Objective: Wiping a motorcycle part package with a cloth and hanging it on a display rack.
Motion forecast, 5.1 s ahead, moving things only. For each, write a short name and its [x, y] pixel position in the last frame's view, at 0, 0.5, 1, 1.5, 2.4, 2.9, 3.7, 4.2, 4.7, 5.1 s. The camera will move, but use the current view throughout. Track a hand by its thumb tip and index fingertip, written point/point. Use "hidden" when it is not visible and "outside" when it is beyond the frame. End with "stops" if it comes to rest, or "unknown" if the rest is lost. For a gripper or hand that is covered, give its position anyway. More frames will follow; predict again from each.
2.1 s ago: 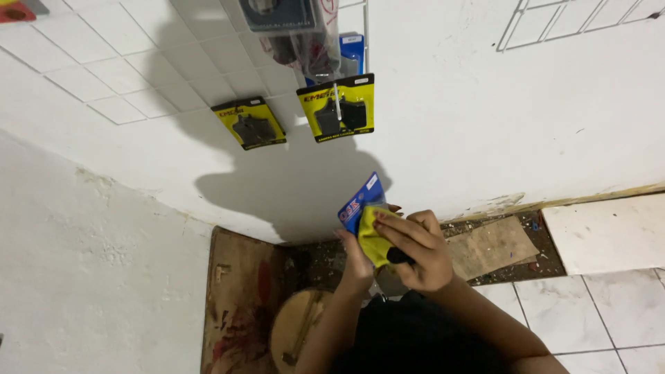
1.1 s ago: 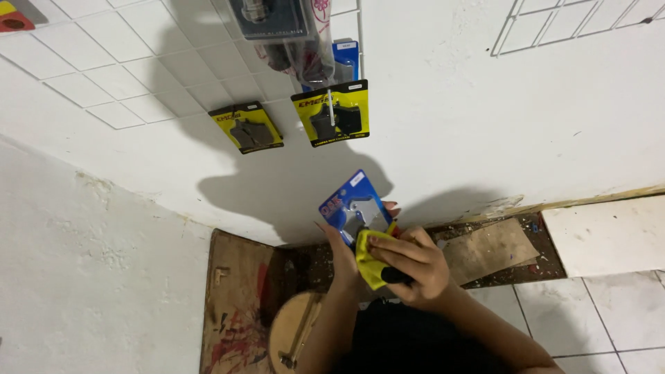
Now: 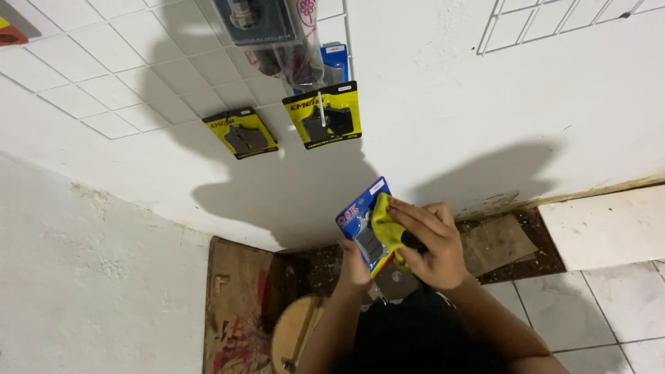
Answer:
blue brake pad package: [370, 225] [372, 224] [371, 224] [357, 221] [359, 228] [357, 227] [344, 221] [364, 216] stops
yellow cloth with black trim: [391, 229] [396, 227] [394, 233] [454, 239] [412, 225] [409, 225] [405, 231] [370, 249] stops
left hand: [345, 222]/[370, 217] [373, 230]/[374, 215] [356, 232]/[379, 208] [328, 219]/[366, 191] [349, 230]/[360, 242] [338, 231]/[348, 232] [317, 223]/[333, 234] [336, 226]/[360, 219] [339, 239]/[363, 229] [338, 234]/[365, 229]
right hand: [396, 240]/[389, 213] [403, 240]/[389, 218] [402, 244]/[387, 227] [462, 225]/[457, 213] [422, 248]/[396, 227] [419, 251]/[395, 229] [415, 247]/[391, 231] [387, 262]/[372, 241] [378, 267]/[370, 241] [386, 271]/[373, 244]

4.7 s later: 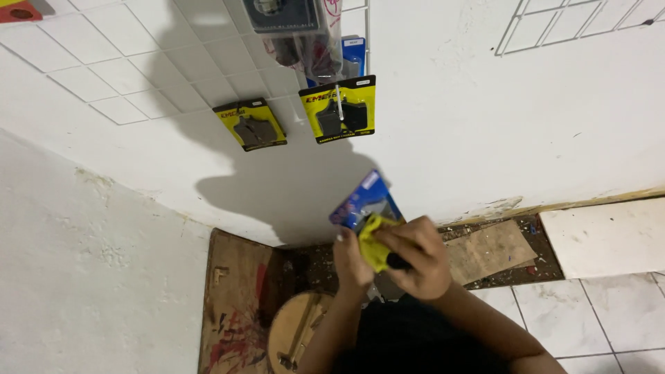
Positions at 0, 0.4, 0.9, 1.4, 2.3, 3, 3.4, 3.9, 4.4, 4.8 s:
blue brake pad package: [368, 211] [370, 211] [370, 223] [365, 214] [394, 202] [392, 216] [391, 212] [385, 221] [384, 222] [377, 239]
yellow cloth with black trim: [378, 243] [383, 244] [403, 220] [446, 245] [390, 230] [400, 234] [399, 233] [388, 253] [388, 248] [423, 232]
left hand: [347, 231]/[371, 221] [346, 225]/[373, 221] [345, 222]/[368, 218] [321, 206]/[368, 189] [364, 224]/[400, 197] [380, 233]/[398, 217] [401, 242]/[401, 215] [362, 232]/[392, 211] [354, 219]/[397, 206] [369, 243]/[376, 215]
right hand: [387, 260]/[379, 234] [395, 264]/[382, 236] [398, 235]/[395, 209] [437, 240]/[439, 224] [402, 254]/[388, 228] [408, 261]/[398, 237] [406, 255]/[395, 230] [396, 275]/[389, 250] [398, 273]/[382, 250] [429, 235]/[417, 219]

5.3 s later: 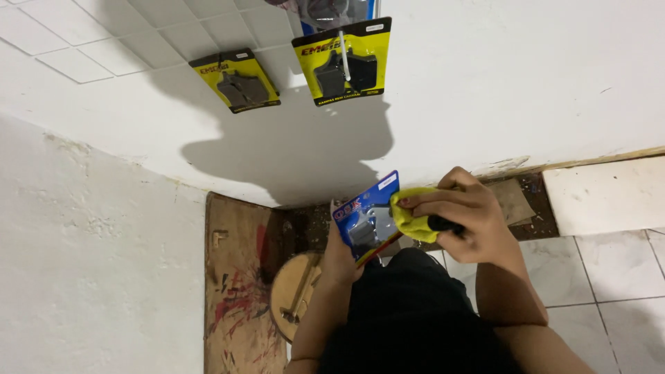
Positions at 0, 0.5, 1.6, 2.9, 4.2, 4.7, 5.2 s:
blue brake pad package: [369, 218] [383, 217] [384, 217] [366, 210] [340, 215] [360, 204] [356, 206]
yellow cloth with black trim: [418, 214] [431, 230] [440, 228] [422, 227] [422, 247] [395, 224] [388, 232]
left hand: [334, 195]/[360, 201] [361, 239]/[356, 208] [362, 235]/[355, 205] [316, 206]/[362, 192] [283, 258]/[347, 179] [317, 223]/[381, 184] [306, 235]/[383, 181]
right hand: [431, 226]/[415, 221] [443, 225]/[417, 215] [442, 217]/[423, 214] [429, 226]/[408, 215] [423, 229]/[400, 218] [405, 256]/[396, 219] [389, 258]/[381, 229]

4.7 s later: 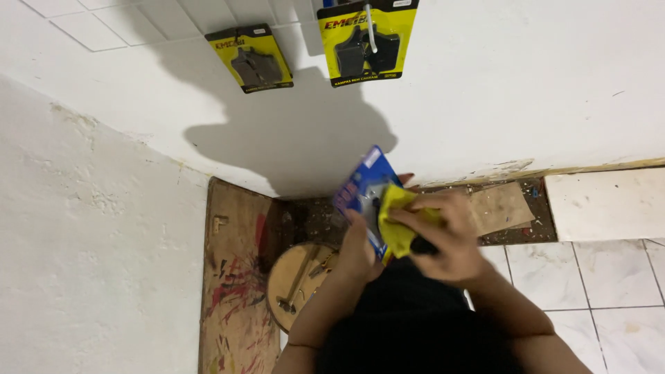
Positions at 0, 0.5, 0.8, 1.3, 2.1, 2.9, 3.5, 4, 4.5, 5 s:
blue brake pad package: [369, 197] [364, 199] [374, 202] [380, 194] [382, 212] [383, 216] [382, 203] [380, 199] [382, 200] [377, 215]
yellow cloth with black trim: [402, 219] [395, 226] [397, 212] [393, 206] [400, 208] [403, 199] [401, 211] [401, 214] [405, 211] [442, 190]
left hand: [324, 213]/[390, 178] [312, 225]/[391, 176] [338, 200]/[389, 177] [390, 225]/[385, 197] [383, 224]/[391, 197] [399, 222]/[406, 206] [373, 205]/[388, 195] [377, 206]/[380, 185] [371, 200]/[388, 175] [339, 197]/[394, 186]
right hand: [411, 251]/[403, 215] [395, 252]/[389, 223] [398, 239]/[390, 207] [394, 228]/[386, 197] [395, 232]/[391, 203] [395, 218]/[392, 190] [393, 229]/[387, 212] [396, 230]/[387, 218] [400, 231]/[391, 217] [438, 196]/[435, 170]

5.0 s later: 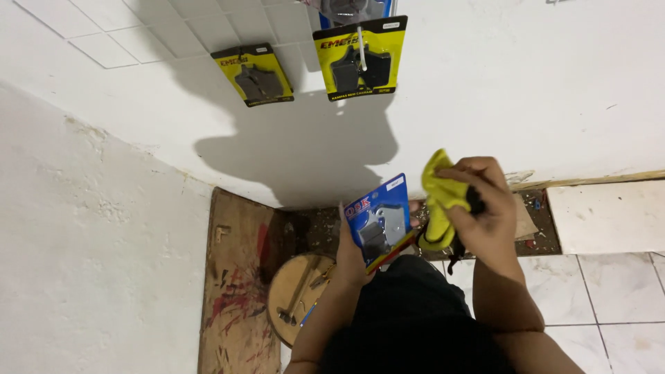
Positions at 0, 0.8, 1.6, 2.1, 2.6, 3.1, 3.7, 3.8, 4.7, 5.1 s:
blue brake pad package: [379, 223] [370, 223] [372, 222] [372, 217] [370, 212] [383, 210] [367, 193] [365, 190] [356, 190] [357, 194]
yellow cloth with black trim: [443, 199] [411, 209] [431, 195] [422, 203] [419, 208] [430, 200] [439, 196] [428, 206] [405, 228] [404, 226]
left hand: [341, 206]/[396, 195] [331, 201]/[369, 209] [326, 205]/[377, 200] [343, 205]/[361, 207] [346, 197]/[349, 216] [358, 190]/[366, 212] [329, 179]/[362, 187] [327, 192]/[359, 180] [324, 210]/[349, 184] [333, 216]/[349, 204]
right hand: [439, 205]/[436, 180] [414, 231]/[395, 212] [429, 214]/[419, 197] [423, 218]/[412, 203] [419, 223]/[409, 210] [428, 222]/[419, 203] [434, 214]/[427, 194] [423, 231]/[417, 207] [402, 238]/[396, 223] [402, 234]/[397, 218]

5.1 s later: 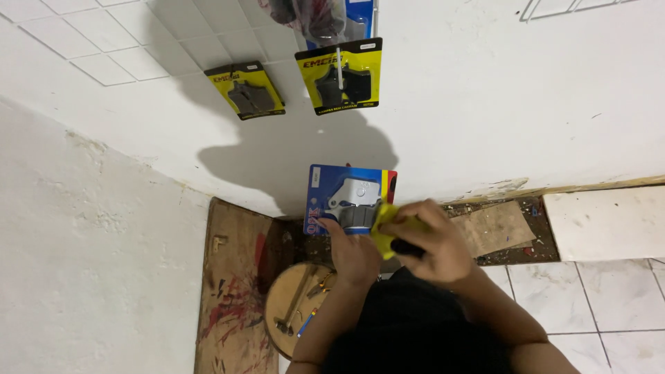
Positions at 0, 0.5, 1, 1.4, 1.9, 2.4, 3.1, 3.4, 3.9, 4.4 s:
blue brake pad package: [350, 201] [354, 203] [355, 206] [365, 208] [368, 201] [360, 204] [367, 208] [344, 207] [360, 209] [373, 212]
yellow cloth with black trim: [394, 231] [394, 226] [394, 225] [393, 227] [389, 226] [416, 232] [417, 209] [401, 223] [414, 213] [420, 192]
left hand: [327, 223]/[343, 211] [327, 220]/[354, 203] [364, 229]/[343, 221] [364, 223]/[371, 238] [361, 220]/[356, 213] [368, 212]/[369, 213] [368, 223]/[370, 238] [345, 221]/[352, 232] [359, 228]/[362, 243] [354, 217]/[381, 220]
right hand: [392, 239]/[386, 224] [390, 237]/[381, 224] [391, 236]/[383, 223] [393, 245]/[382, 228] [394, 249]/[379, 224] [417, 242]/[406, 223] [417, 222]/[416, 198] [405, 241]/[394, 222] [419, 240]/[401, 217] [417, 220]/[410, 186]

